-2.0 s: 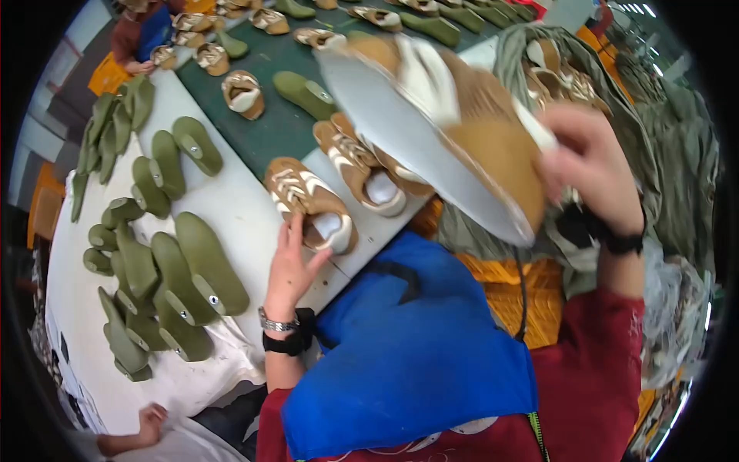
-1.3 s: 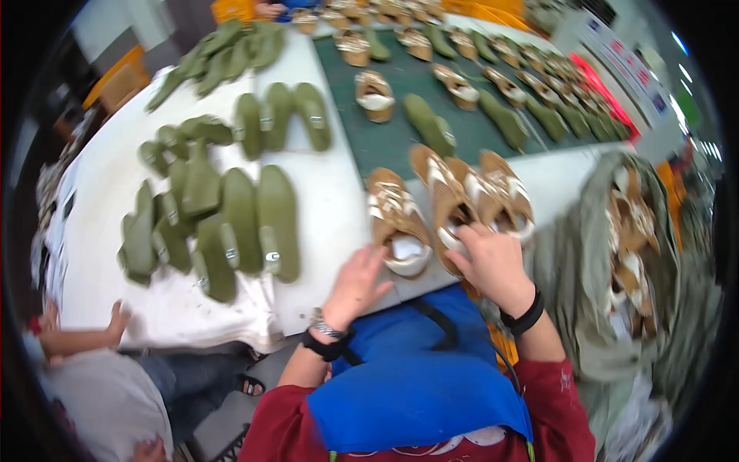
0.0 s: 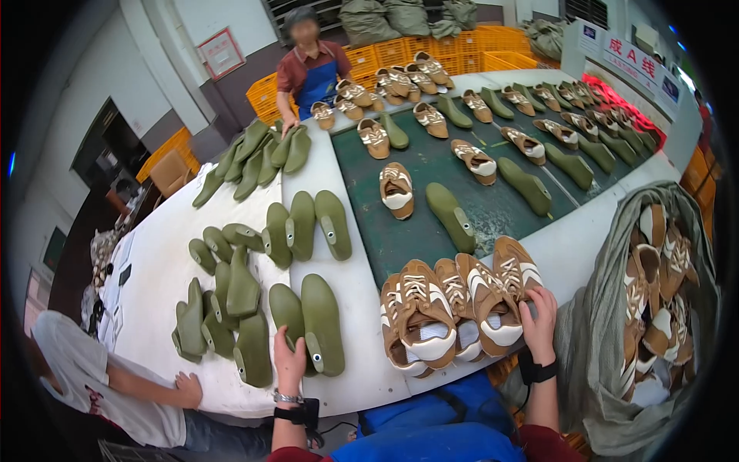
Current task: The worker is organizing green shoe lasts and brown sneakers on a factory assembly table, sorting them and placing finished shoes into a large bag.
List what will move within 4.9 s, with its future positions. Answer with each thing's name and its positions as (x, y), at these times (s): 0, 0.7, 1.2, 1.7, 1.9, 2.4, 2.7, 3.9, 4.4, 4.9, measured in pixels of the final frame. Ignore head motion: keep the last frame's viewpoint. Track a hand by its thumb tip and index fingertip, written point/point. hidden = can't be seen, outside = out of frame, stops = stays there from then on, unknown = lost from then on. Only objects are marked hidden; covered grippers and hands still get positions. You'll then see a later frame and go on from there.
brown sneaker with white stripes: (488, 303) (488, 303) (488, 303) (488, 303) (488, 303) (488, 303) (488, 303) (488, 303) (492, 288) (499, 290)
green shoe last: (322, 323) (339, 318) stops
left hand: (300, 342)/(284, 328) (340, 339)/(320, 325) (342, 334)/(322, 323) (343, 329)/(321, 317) (344, 335)/(324, 324) (331, 328)/(315, 317) (335, 343)/(319, 330) (325, 334)/(310, 323) (330, 333)/(317, 323) (332, 333)/(322, 324)
right hand: (526, 306)/(531, 294) (532, 305)/(532, 303) (538, 299)/(539, 297) (538, 294)/(539, 291) (531, 299)/(534, 293) (528, 295)/(529, 289) (519, 314)/(521, 312) (493, 367)/(513, 340) (505, 348)/(511, 324) (661, 325)/(667, 322)

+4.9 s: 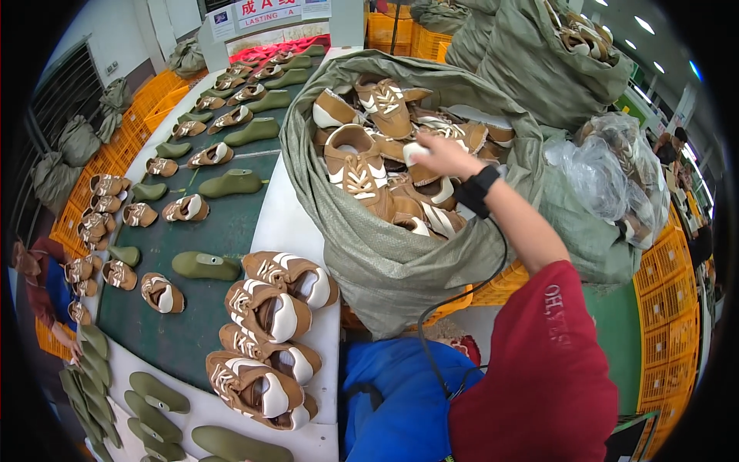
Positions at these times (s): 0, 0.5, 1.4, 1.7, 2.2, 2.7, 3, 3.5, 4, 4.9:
brown sneaker with white stripes: (441, 150) (359, 120) (392, 131) (392, 131) (392, 131) (392, 131) (392, 131) (392, 124) (407, 82) hidden
brown sneaker with white stripes: hidden hidden (477, 131) (474, 131) (440, 100) (256, 291) (259, 338) stops
brown sneaker with white stripes: (356, 167) (356, 167) (356, 167) (356, 167) (356, 167) (356, 167) (356, 167) (356, 167) (356, 167) (391, 66)
left hand: outside outside outside outside outside outside (264, 461)/outside outside stops
right hand: (413, 157)/(418, 148) (407, 189)/(402, 173) (490, 128)/(508, 130) (497, 153)/(502, 125) (479, 107)/(464, 112) (290, 283)/(274, 271) (285, 346)/(272, 323) (416, 161)/(408, 138) (413, 99)/(413, 92) (418, 81)/(410, 84)

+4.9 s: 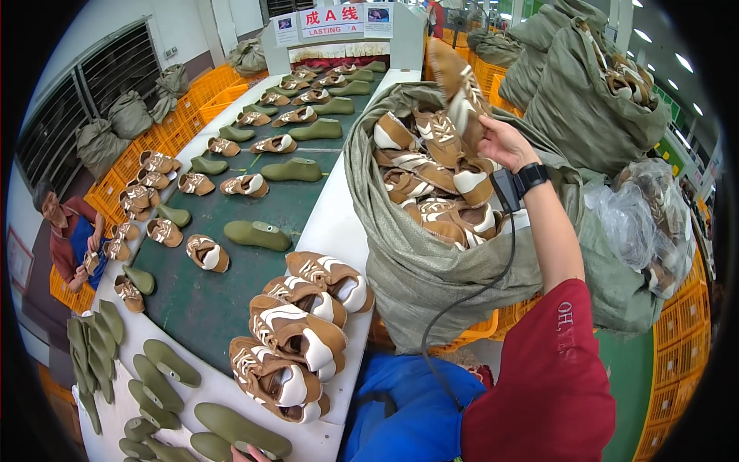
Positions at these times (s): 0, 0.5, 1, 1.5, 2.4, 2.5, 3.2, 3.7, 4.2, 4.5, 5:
brown sneaker with white stripes: (460, 98) (456, 121) (480, 136) (491, 151) (491, 151) hidden hidden hidden hidden hidden hidden
green shoe last: (212, 446) (212, 446) (212, 446) (212, 446) (212, 446) (212, 446) (212, 446) outside (150, 356) (210, 318) (221, 306)
left hand: (248, 446)/(237, 447) (249, 446)/(236, 447) (249, 445)/(236, 445) (249, 446)/(235, 446) (253, 454)/(234, 453) (256, 444)/(239, 444) (253, 451)/(228, 452) outside (141, 369)/(150, 365) (210, 328)/(190, 328) (205, 414)/(196, 407)
right hand: (481, 115)/(474, 117) (474, 136)/(458, 138) (487, 149)/(491, 157) (450, 248)/(442, 235) (368, 343)/(362, 341) (374, 314)/(369, 312) (354, 332)/(356, 327) (358, 339)/(363, 337) (354, 347)/(352, 342) (355, 347)/(352, 344) (366, 342)/(367, 334)

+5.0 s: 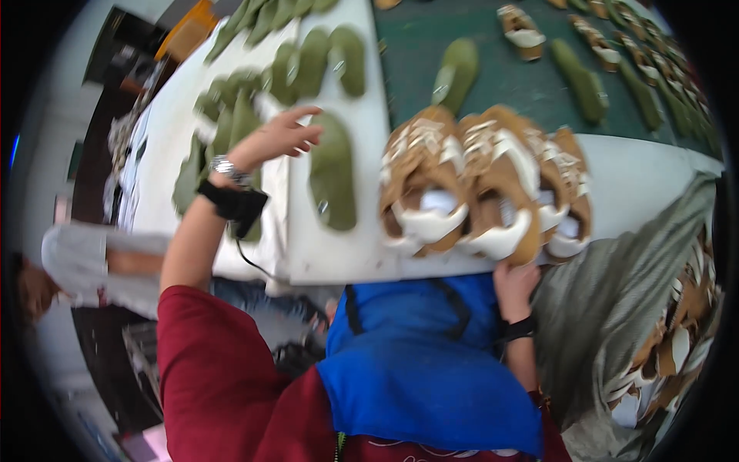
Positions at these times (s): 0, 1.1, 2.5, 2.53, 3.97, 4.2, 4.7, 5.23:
green shoe last: (456, 74) (456, 74) (456, 74) (456, 74) (456, 74) (456, 74) (494, 70) (489, 72)
left hand: (319, 130)/(320, 115) (307, 332)/(310, 336) (143, 314)/(143, 312) (153, 311)/(153, 308) (316, 142)/(315, 133) (338, 187)/(329, 141) (331, 205)/(321, 148) (345, 197)/(336, 136)
right hand: (505, 263)/(513, 260) (519, 243)/(523, 231) (510, 272)/(511, 261) (507, 278)/(507, 266) (508, 74)/(490, 55) (492, 81)/(505, 86) (506, 97)/(494, 84) (535, 84)/(524, 68)

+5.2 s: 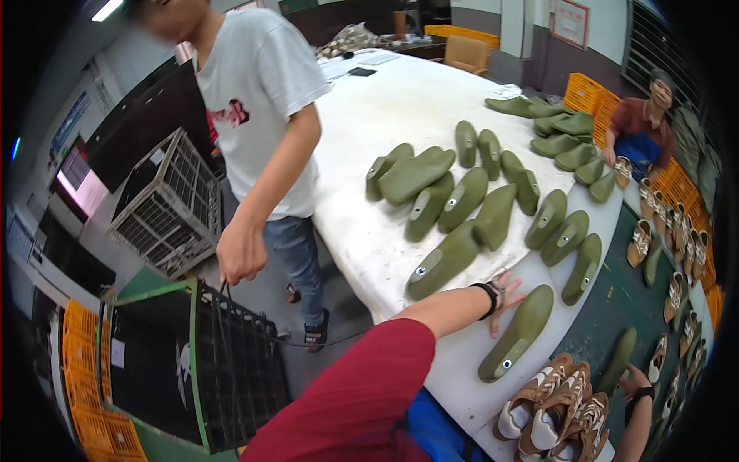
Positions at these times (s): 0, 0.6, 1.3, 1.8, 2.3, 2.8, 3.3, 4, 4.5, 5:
green shoe last: (619, 359) (629, 372) stops
left hand: (493, 339)/(530, 296) (497, 337)/(531, 293) (490, 188)/(504, 152) unknown
right hand: (626, 393)/(632, 377) (532, 445)/(527, 423) (341, 409)/(334, 397) (311, 388)/(309, 361) (272, 406)/(252, 401) outside outside (446, 425)/(450, 422) outside (601, 403)/(594, 319)

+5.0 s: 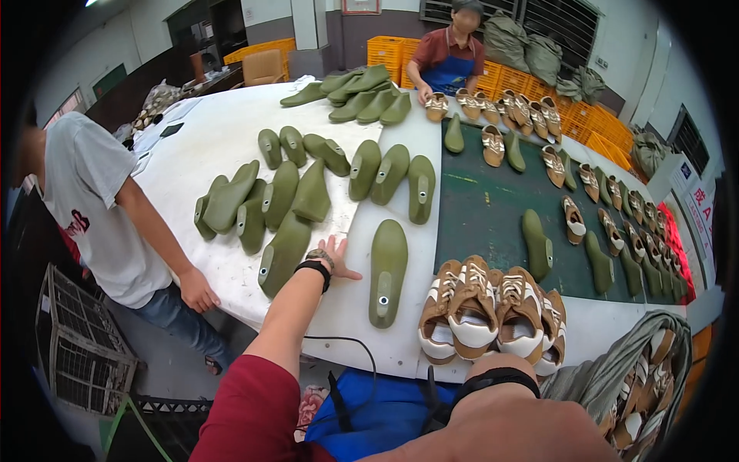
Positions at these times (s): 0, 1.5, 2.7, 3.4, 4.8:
brown sneaker with white stripes: (520, 314) (520, 314) (525, 200) (517, 202) (517, 202)
left hand: (359, 281)/(342, 241) (354, 262)/(340, 221) (345, 274)/(331, 230) (355, 285)/(347, 238) (361, 282)/(350, 235)
right hand: (187, 230)/(212, 195) (527, 335)/(529, 307) (535, 225)/(530, 213) (365, 316)/(372, 297) (378, 308)/(379, 297)

